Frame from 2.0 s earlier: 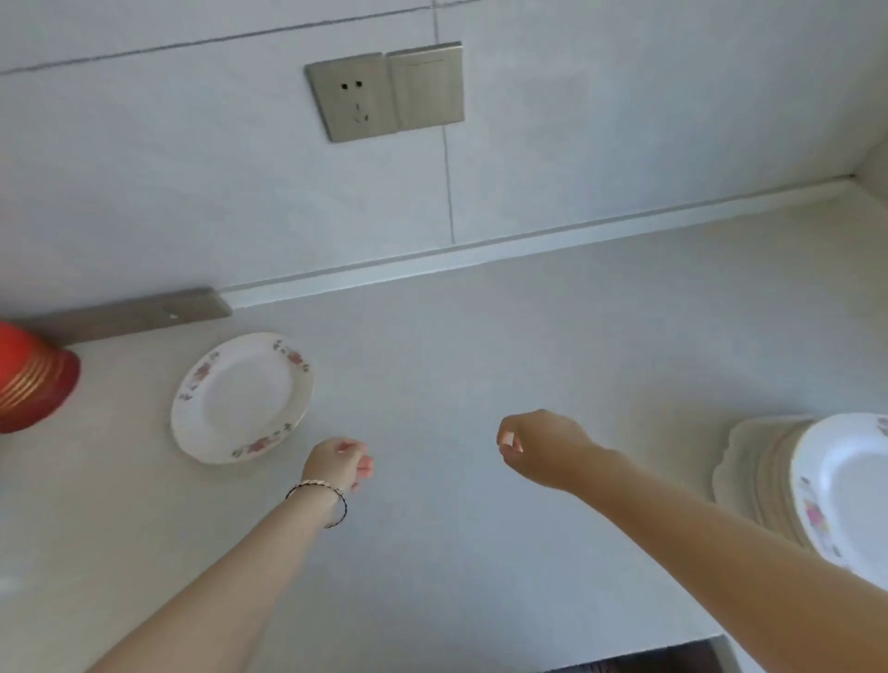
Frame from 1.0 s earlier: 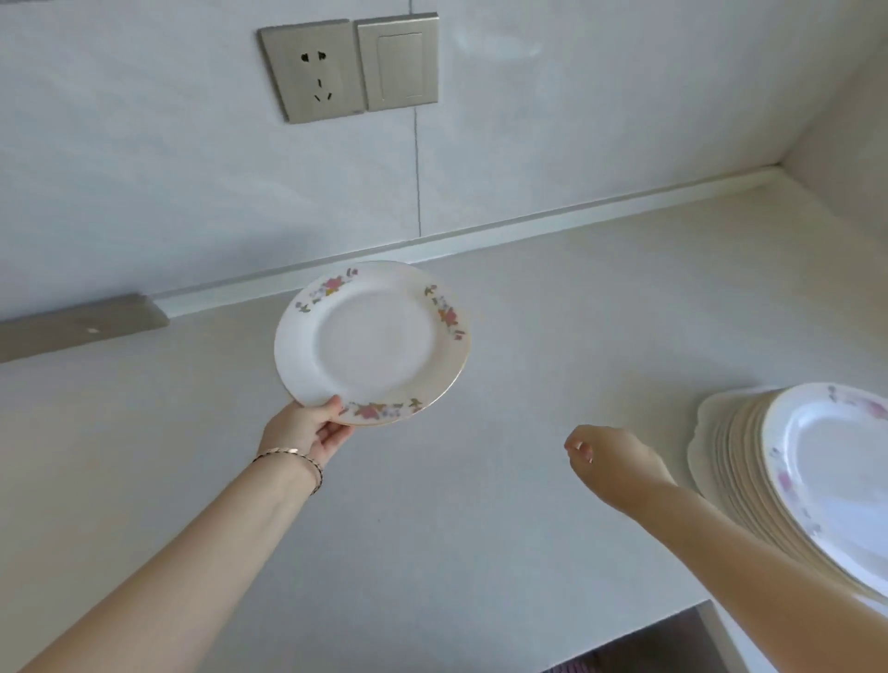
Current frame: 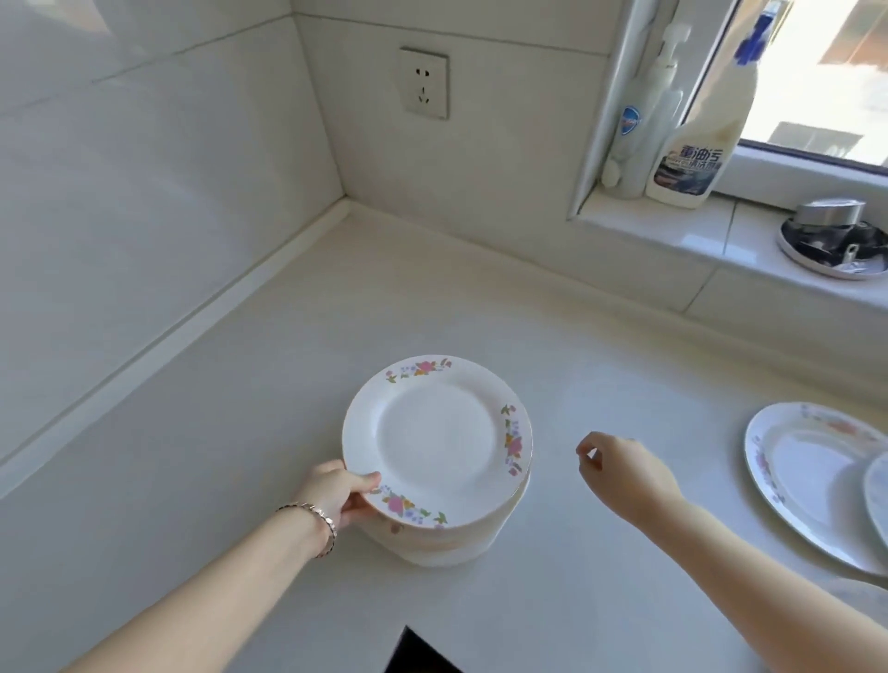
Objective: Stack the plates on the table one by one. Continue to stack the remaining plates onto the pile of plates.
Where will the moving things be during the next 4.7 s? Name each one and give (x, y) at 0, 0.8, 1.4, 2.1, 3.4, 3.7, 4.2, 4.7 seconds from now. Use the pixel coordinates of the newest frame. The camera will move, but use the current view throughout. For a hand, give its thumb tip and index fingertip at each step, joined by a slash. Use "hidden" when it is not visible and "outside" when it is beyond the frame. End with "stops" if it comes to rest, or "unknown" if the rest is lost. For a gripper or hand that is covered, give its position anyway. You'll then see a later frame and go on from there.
white plate with blue-patterned rim: (878, 497) (878, 497) (878, 497) (878, 497) (705, 422) (507, 416) (459, 447) (436, 448)
left hand: (375, 487)/(376, 477) (372, 440)/(345, 436) (510, 425)/(512, 435) (732, 507)/(739, 527) (505, 391)/(509, 391) (326, 386)/(335, 388) (303, 423)/(313, 424) (328, 403)/(335, 398)
right hand: (590, 449)/(577, 446) (587, 469)/(577, 467) (618, 516)/(609, 521) outside (831, 464)/(821, 475) (585, 426)/(586, 436) (522, 448)/(524, 473) (509, 459)/(536, 505)

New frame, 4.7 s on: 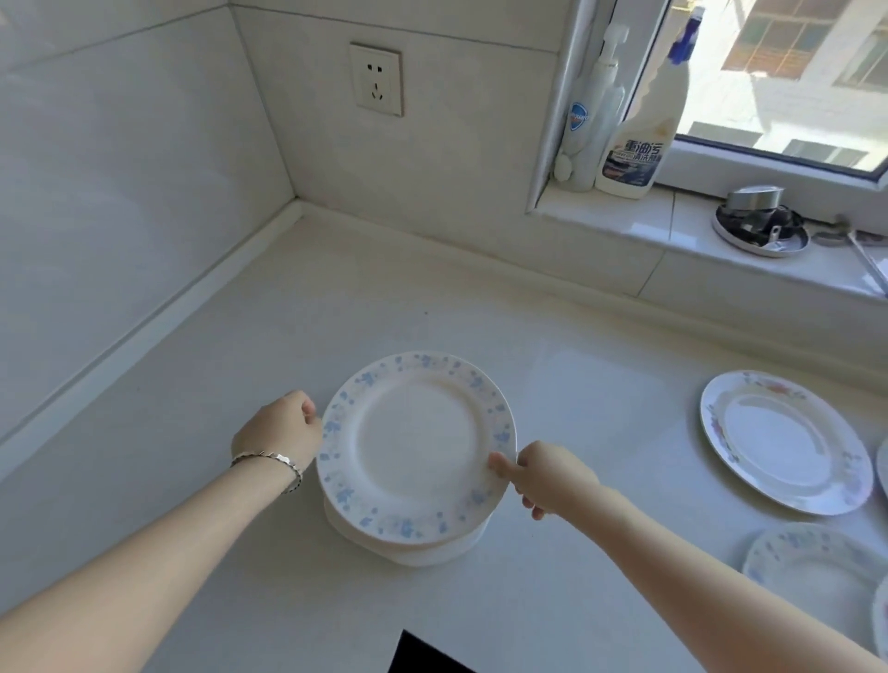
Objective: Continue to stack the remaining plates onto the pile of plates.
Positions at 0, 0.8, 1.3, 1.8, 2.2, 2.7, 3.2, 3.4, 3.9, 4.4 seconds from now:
white plate with blue-patterned rim: (416, 447) (368, 437) (368, 437) (368, 437) (368, 437) hidden hidden hidden hidden hidden
white plate with pink flowers: (785, 441) (793, 438) (777, 431) (521, 390) (436, 443) (419, 445) (416, 426) stops
left hand: (304, 411)/(309, 405) (535, 376)/(535, 379) (505, 376)/(506, 378) (342, 388)/(348, 386) (278, 420)/(289, 415) (284, 415)/(298, 409) (362, 391)/(374, 383) (507, 423)/(512, 425) (673, 499)/(675, 510) (644, 488)/(652, 501)
right hand: (495, 448)/(525, 489) (769, 458)/(738, 476) (753, 465)/(756, 465) (587, 444)/(588, 432) (494, 482)/(492, 471) (495, 471)/(507, 510) (520, 455)/(532, 513) (628, 505)/(624, 528) outside outside

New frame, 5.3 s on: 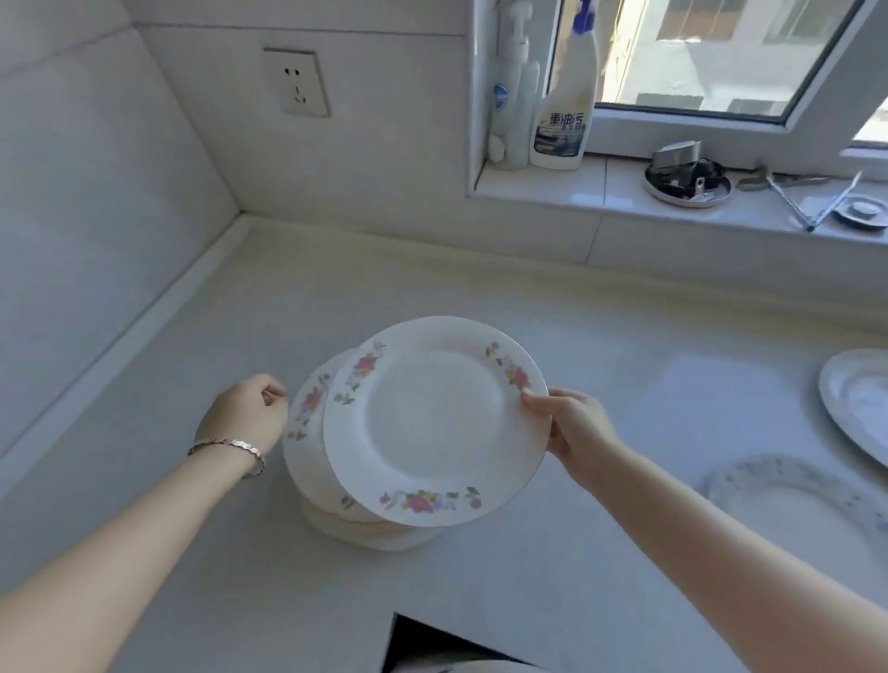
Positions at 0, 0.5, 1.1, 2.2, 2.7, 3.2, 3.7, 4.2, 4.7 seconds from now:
white plate with pink flowers: (436, 420) (398, 425) (370, 428) (375, 426) (375, 426) (375, 426) (375, 426) hidden hidden
white plate with blue-patterned rim: (805, 525) (805, 525) (805, 525) (809, 552) (786, 519) (539, 399) (377, 428) (367, 424) (368, 422)
left hand: (274, 396)/(286, 391) (227, 438)/(240, 430) (223, 437)/(237, 428) (553, 438)/(562, 445) (540, 418)/(551, 425) (323, 366)/(336, 365) (224, 432)/(237, 424) (228, 438)/(245, 429) (226, 411)/(240, 400)
right hand: (518, 401)/(516, 403) (471, 409)/(470, 417) (422, 435)/(468, 384) (810, 600)/outside (815, 573)/(830, 567) (589, 412)/(588, 405) (439, 426)/(445, 412) (435, 413)/(472, 395) (433, 403)/(456, 385)

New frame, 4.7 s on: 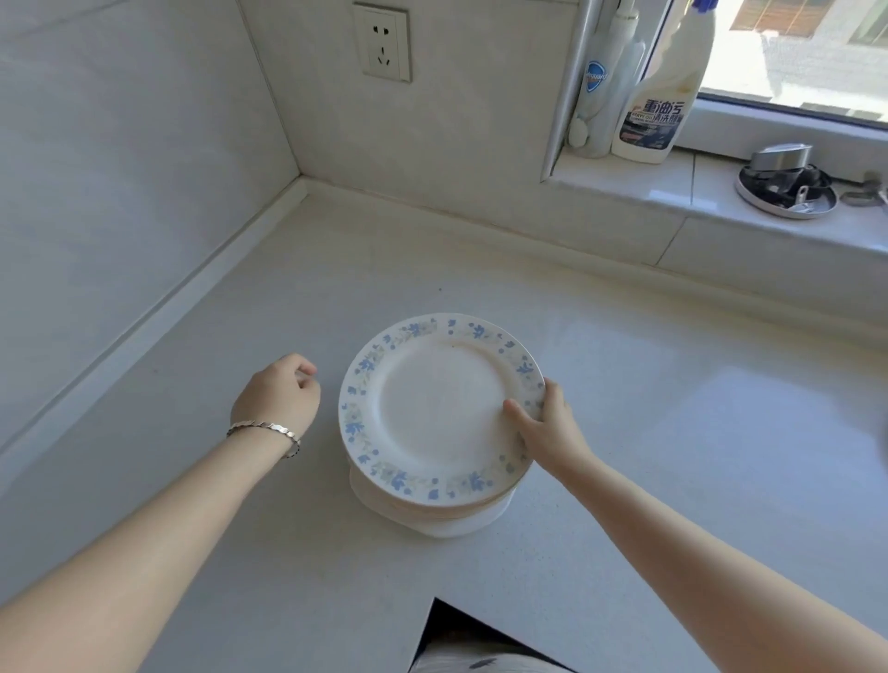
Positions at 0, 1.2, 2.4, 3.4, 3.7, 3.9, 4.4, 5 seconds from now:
white plate with blue-patterned rim: (441, 408) hidden (450, 493) (450, 493) (450, 493) hidden hidden hidden
white plate with orange flowers: outside outside outside (435, 392) (432, 396) (428, 399) (432, 400) (426, 396)
left hand: (299, 377)/(310, 367) outside outside (363, 443)/(362, 431) (357, 445)/(364, 439) (368, 419)/(362, 449) (386, 423)/(340, 419) (618, 417)/(616, 402)
right hand: (506, 396)/(526, 380) outside outside (637, 417)/(621, 421) (635, 413)/(624, 424) (639, 419)/(630, 430) (626, 431)/(615, 439) (740, 496)/(723, 498)

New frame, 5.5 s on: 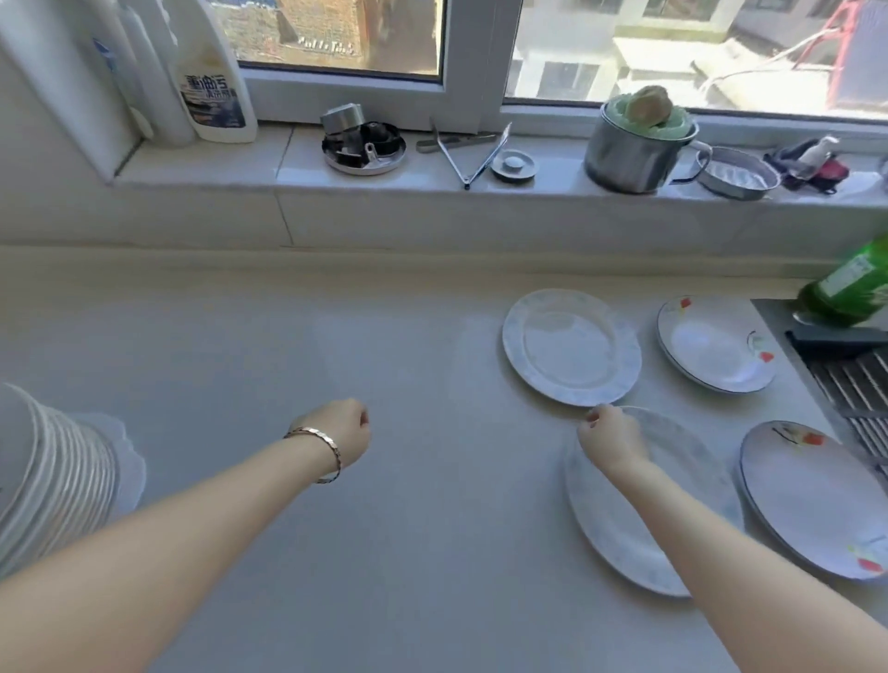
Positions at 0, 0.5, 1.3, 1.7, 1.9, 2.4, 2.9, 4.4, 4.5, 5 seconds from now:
white plate with pale blue rim: (570, 347) (560, 357) (428, 349) (137, 395) (22, 442) outside outside hidden hidden hidden
white plate with pale blue rim: (645, 506) (645, 506) (645, 506) hidden hidden hidden hidden (648, 496) (646, 496) (535, 406)
left hand: (355, 420)/(361, 428) (378, 422)/(386, 428) (214, 400)/(230, 398) outside outside outside outside (582, 487)/(581, 486) (579, 476)/(584, 476) (442, 402)/(457, 417)
right hand: (593, 427)/(588, 425) (611, 371)/(636, 383) (482, 351)/(482, 339) (167, 391)/(159, 378) (44, 426)/(32, 415) outside/(57, 441) outside/(56, 410) (756, 510)/(737, 513) (757, 507)/(737, 507) (655, 449)/(648, 459)

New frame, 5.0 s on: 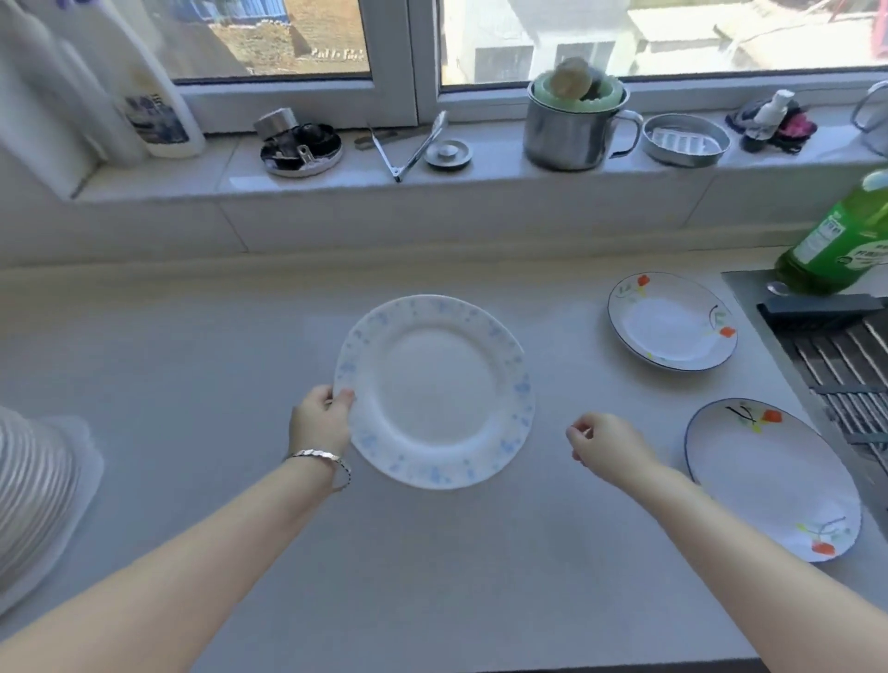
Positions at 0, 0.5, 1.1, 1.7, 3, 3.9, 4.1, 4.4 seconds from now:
white plate with pale blue rim: (434, 391) outside outside outside hidden hidden hidden outside
dark-rimmed plate with red tulips: (773, 477) hidden hidden hidden (763, 465) (698, 430) (546, 383) (236, 361)
left hand: (345, 392)/(351, 405) outside outside outside (473, 435)/(469, 446) (419, 414)/(422, 427) (325, 403)/(331, 415) (27, 399)/(13, 414)
right hand: (573, 430)/(567, 441) (244, 412)/(239, 423) (107, 421)/(106, 436) (127, 441)/(128, 456) (756, 507)/(781, 504) (755, 478)/(744, 486) (608, 406)/(602, 414) (324, 366)/(308, 373)

